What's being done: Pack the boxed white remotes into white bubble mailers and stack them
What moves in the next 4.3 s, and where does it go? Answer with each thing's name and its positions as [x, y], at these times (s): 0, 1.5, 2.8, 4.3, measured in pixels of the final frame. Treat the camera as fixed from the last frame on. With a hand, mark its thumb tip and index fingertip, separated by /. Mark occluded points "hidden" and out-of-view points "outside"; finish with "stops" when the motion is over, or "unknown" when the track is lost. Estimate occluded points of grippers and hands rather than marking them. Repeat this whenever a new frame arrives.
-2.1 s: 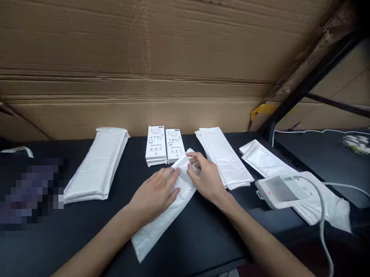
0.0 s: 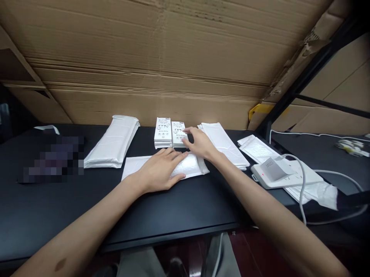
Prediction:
white remote box: [179, 133] [216, 153] [206, 151] [195, 155]
left hand: [185, 175]/[189, 155] [180, 169]/[181, 150] [181, 168]/[180, 148] [183, 170]/[181, 152]
right hand: [184, 139]/[183, 132] [222, 147]/[223, 139] [211, 149]/[221, 137] [205, 152]/[203, 145]

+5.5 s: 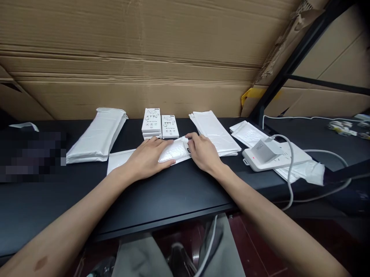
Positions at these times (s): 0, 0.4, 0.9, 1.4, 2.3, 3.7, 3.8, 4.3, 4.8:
white bubble mailer: [151, 158] [151, 157] [152, 160] [151, 160] [154, 160] [160, 131] [129, 126] [98, 128] hidden
white bubble mailer: [216, 132] [216, 132] [216, 132] [216, 132] [216, 132] [213, 132] [212, 131] [212, 131] [187, 143]
left hand: [174, 160]/[173, 143] [174, 161]/[173, 143] [177, 163]/[178, 144] [178, 164]/[178, 144] [179, 164]/[180, 146] [164, 133]/[153, 116] [143, 119]/[128, 110] [119, 122]/[101, 114] unknown
right hand: [191, 141]/[187, 138] [188, 142]/[184, 140] [181, 146]/[180, 144] [178, 153]/[185, 152] [183, 157]/[181, 154] [209, 131]/[217, 128] [206, 137]/[215, 131] [208, 136]/[215, 129] [186, 148]/[191, 140]

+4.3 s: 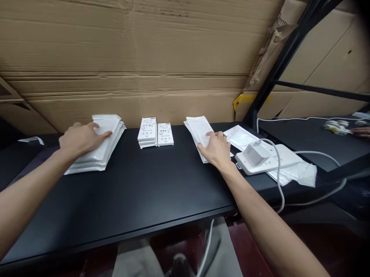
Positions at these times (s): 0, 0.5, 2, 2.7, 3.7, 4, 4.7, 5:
white bubble mailer: [205, 137] [180, 150] [158, 186] [156, 182] [156, 182] [159, 174] [157, 164] [162, 160]
right hand: [201, 142]/[208, 135] [179, 155]/[184, 147] [182, 153]/[182, 151] [182, 152]/[182, 149] [183, 151]/[183, 151] [185, 149]/[186, 148] [183, 146]/[182, 140] [186, 142]/[186, 138]

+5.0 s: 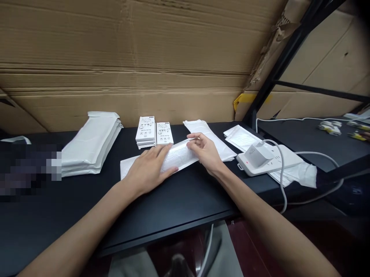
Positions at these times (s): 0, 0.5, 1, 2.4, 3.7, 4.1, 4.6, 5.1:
white bubble mailer: [162, 162] [161, 162] [149, 168] [140, 169] [139, 167] [139, 166] [143, 169] [143, 169]
white remote box: [164, 133] [164, 133] [164, 133] [192, 134] [198, 139] [191, 143] [189, 148] [186, 151]
left hand: [176, 167]/[172, 145] [176, 168]/[172, 146] [178, 168]/[178, 146] [167, 166]/[169, 149] [166, 162]/[166, 145] [165, 160]/[164, 141] [169, 167]/[170, 145] [169, 168]/[170, 146]
right hand: [188, 143]/[187, 138] [187, 144]/[187, 139] [180, 149]/[180, 143] [190, 152]/[187, 133] [203, 133]/[210, 120] [198, 138]/[209, 126] [194, 145]/[200, 133] [191, 148]/[195, 140]

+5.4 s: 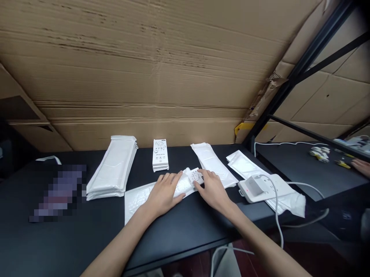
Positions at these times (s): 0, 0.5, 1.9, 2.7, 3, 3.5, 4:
left hand: [183, 192]/[183, 172] [182, 192]/[183, 173] [183, 192]/[184, 175] [185, 196]/[188, 179] stops
right hand: [197, 180]/[198, 171] [195, 179]/[193, 173] [192, 189]/[188, 182] [193, 187]/[188, 181] [193, 190]/[187, 181] [194, 191]/[187, 182] [195, 188]/[188, 183]

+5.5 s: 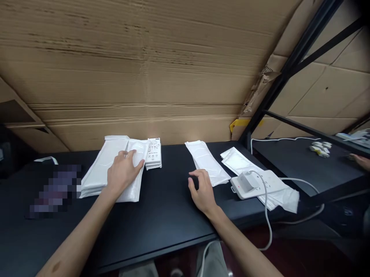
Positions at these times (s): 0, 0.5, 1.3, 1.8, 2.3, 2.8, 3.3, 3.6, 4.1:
white bubble mailer: [207, 162] [207, 162] [198, 159] [181, 168] [173, 180] [175, 187] [171, 202] [160, 198] [155, 198]
left hand: [142, 159]/[134, 152] [143, 156]/[136, 154] [145, 172]/[142, 167] [142, 172]/[144, 166] [168, 193]/[173, 186] [171, 202]/[174, 197] [172, 201]/[171, 198] [170, 197]/[170, 186] [170, 199]/[169, 179]
right hand: [192, 179]/[189, 175] [194, 176]/[193, 172] [199, 172]/[207, 159] [177, 179]/[185, 171] [176, 185]/[175, 181] [179, 173]/[180, 169] [183, 169]/[185, 166] [181, 170]/[182, 168] [177, 171]/[176, 168]

